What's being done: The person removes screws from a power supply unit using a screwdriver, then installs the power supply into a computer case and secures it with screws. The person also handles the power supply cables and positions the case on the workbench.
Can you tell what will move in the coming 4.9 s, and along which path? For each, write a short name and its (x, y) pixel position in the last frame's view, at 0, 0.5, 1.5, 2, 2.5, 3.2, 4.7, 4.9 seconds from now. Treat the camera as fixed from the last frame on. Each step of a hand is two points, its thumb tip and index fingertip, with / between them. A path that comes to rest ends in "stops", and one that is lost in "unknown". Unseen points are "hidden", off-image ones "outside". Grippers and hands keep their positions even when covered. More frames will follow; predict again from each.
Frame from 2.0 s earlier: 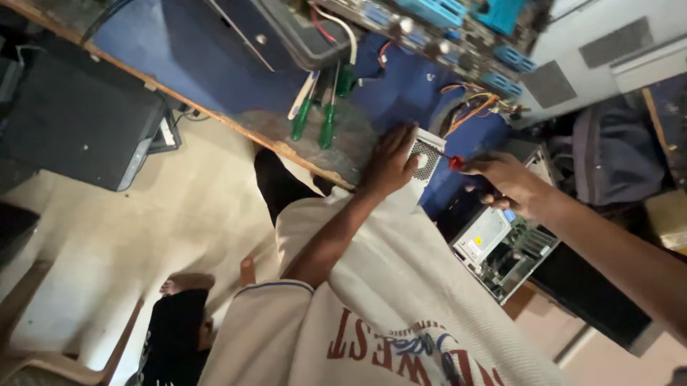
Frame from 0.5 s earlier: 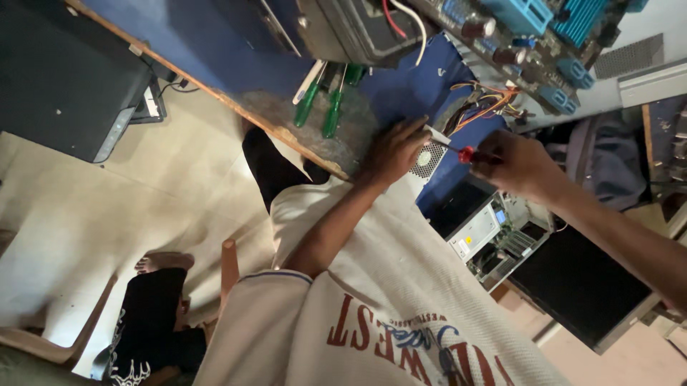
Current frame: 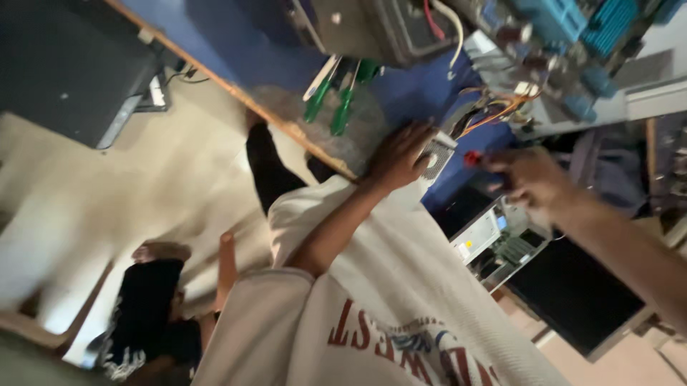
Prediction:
red and blue screwdriver: (474, 160) (458, 211) (465, 287) (456, 284) (452, 286) (559, 377) (488, 344) (477, 304)
small metal screw: hidden hidden hidden hidden hidden (574, 327) (445, 283) (449, 275)
left hand: (430, 159)/(433, 131) (413, 126)/(409, 87) (623, 201)/(624, 196) unknown
right hand: (483, 168)/(477, 167) (465, 226)/(456, 215) (463, 293)/(460, 287) (455, 290)/(452, 287) (450, 300)/(451, 289) outside (500, 366)/(519, 364) (481, 314)/(509, 320)

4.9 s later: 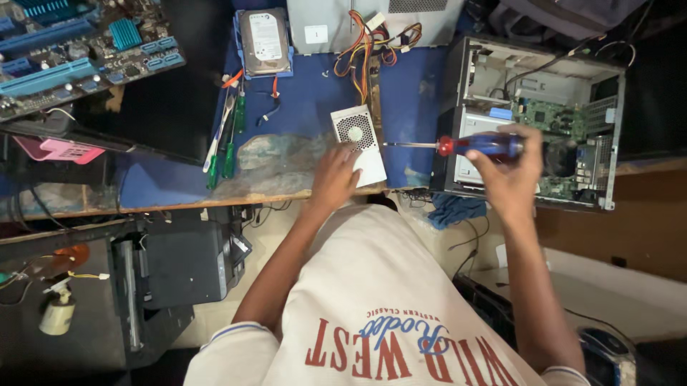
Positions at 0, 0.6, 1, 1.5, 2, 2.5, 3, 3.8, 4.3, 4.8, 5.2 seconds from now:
red and blue screwdriver: (451, 146) (416, 138) (409, 136) (388, 132) (388, 134) (390, 131) (386, 129) (381, 125) (390, 121) (395, 124) (397, 124)
left hand: (359, 170)/(359, 150) (358, 173)/(357, 149) (357, 173)/(356, 149) (371, 153)/(369, 128) (387, 143)/(388, 132) (390, 138)/(387, 128) (387, 139)/(386, 125) (386, 133)/(388, 122) (391, 134)/(393, 121) stops
right hand: (469, 151)/(506, 129) (424, 144)/(445, 124) (417, 140)/(436, 119) (387, 141)/(392, 116) (400, 145)/(391, 126) (402, 141)/(390, 124) (401, 143)/(388, 120) (387, 121)/(398, 111) (388, 124)/(405, 109) (399, 130)/(411, 116) (400, 131)/(407, 119)

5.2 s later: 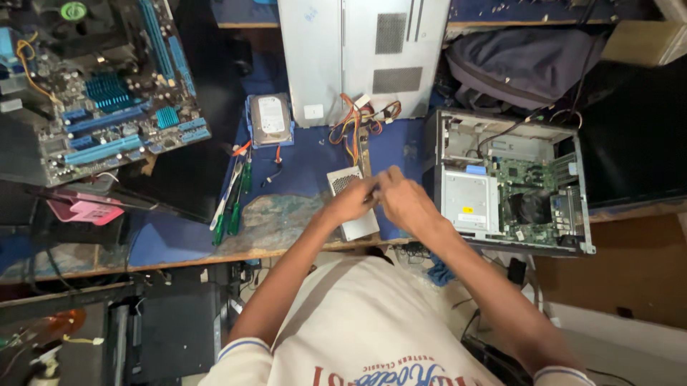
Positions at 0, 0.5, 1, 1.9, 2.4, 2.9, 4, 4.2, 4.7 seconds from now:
red and blue screwdriver: (376, 188) (376, 190) (377, 192) (379, 190) (367, 183) (367, 177) (360, 180) stops
left hand: (376, 198)/(378, 188) (377, 199)/(380, 186) (378, 202)/(379, 191) (369, 233)/(358, 188) (367, 236)/(355, 193) (364, 235)/(354, 191) (360, 236)/(349, 191) stops
right hand: (379, 194)/(384, 183) (389, 198)/(379, 180) (385, 199)/(383, 186) (387, 194)/(380, 179) (358, 183)/(371, 170) (391, 193)/(369, 176) (361, 180)/(367, 165) (371, 185)/(364, 170) (358, 183)/(367, 171)

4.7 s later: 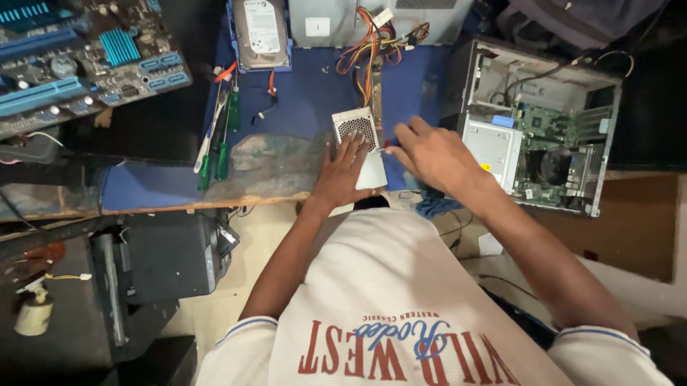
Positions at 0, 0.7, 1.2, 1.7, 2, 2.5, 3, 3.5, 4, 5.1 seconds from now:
right hand: (392, 151)/(403, 135) (394, 149)/(407, 138) (389, 146)/(399, 138) (390, 146)/(401, 137) (403, 158)/(395, 138) (397, 165)/(388, 148) (402, 162)/(396, 145) (399, 152)/(408, 137) (404, 167)/(412, 146) (427, 163)/(413, 143)

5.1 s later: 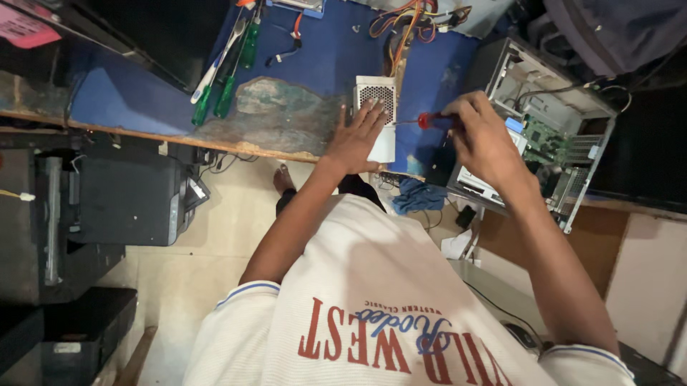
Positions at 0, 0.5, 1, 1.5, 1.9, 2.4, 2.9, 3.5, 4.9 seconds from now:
red and blue screwdriver: (427, 120) (428, 116) (430, 122) (430, 125) (436, 118) (435, 110) (440, 97) (436, 95) (442, 210)
left hand: (379, 171)/(384, 114) (378, 167)/(385, 110) (378, 168)/(385, 110) (384, 163)/(388, 108) (408, 129)/(410, 97) (414, 114)/(417, 109) (414, 105)/(415, 101) (411, 94)/(414, 90) (387, 125)/(404, 87)
right hand: (455, 135)/(447, 112) (443, 121)/(456, 101) (440, 124)/(470, 119) (440, 133)/(441, 120) (438, 117)/(446, 128) (461, 127)/(448, 105) (457, 101)/(452, 106) (446, 107)/(447, 101) (434, 228)/(440, 218)

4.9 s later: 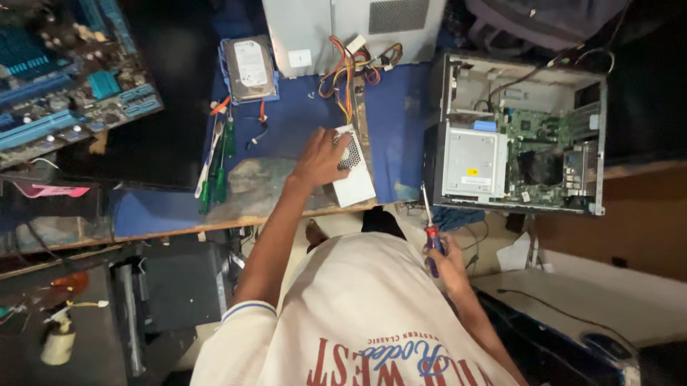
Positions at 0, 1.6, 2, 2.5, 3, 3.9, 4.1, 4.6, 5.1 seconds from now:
red and blue screwdriver: (432, 231) (526, 253) (623, 239) (503, 228) (432, 269) (423, 227) (425, 215) (408, 189) (409, 195)
small metal screw: hidden hidden hidden (393, 207) (320, 258) (342, 239) (346, 220) (338, 195) (335, 197)
left hand: (346, 170)/(347, 134) outside (518, 5)/outside (387, 194)/(389, 185) (318, 260)/(322, 253) (346, 244)/(341, 233) (337, 223)/(334, 214) (322, 196)/(330, 182) (329, 203)/(327, 195)
right hand: (428, 251)/(433, 239) (520, 254)/(522, 261) (597, 253)/(625, 258) (565, 246)/(591, 230) (479, 306)/(511, 282) (458, 223)/(475, 203) (459, 211)/(482, 189) (437, 185)/(463, 166) (440, 193)/(470, 173)

